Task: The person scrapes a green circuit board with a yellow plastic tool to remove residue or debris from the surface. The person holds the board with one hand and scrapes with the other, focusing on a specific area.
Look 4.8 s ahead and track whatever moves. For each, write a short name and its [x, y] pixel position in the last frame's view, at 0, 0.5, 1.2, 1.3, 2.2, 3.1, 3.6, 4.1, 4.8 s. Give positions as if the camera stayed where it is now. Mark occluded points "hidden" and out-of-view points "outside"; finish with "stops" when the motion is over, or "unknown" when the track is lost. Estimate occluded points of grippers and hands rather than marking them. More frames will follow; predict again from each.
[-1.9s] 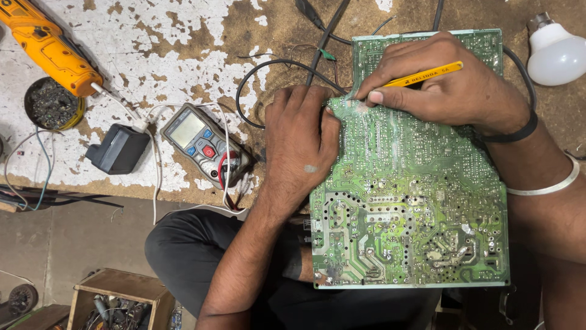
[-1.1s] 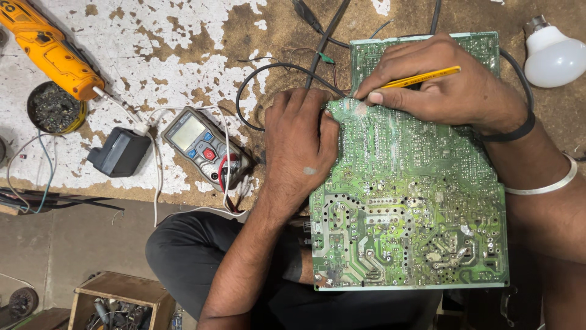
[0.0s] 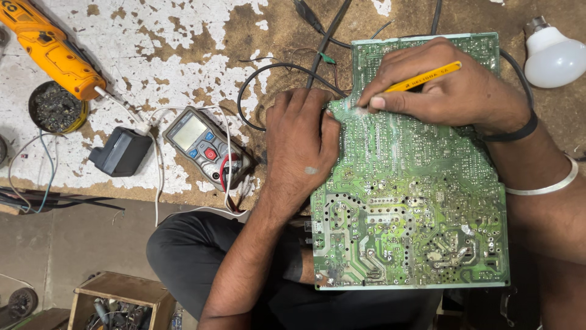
yellow tweezers-like scraping tool: [407, 84] [401, 79] [404, 80] [404, 84] [402, 84] [404, 83] [397, 89] stops

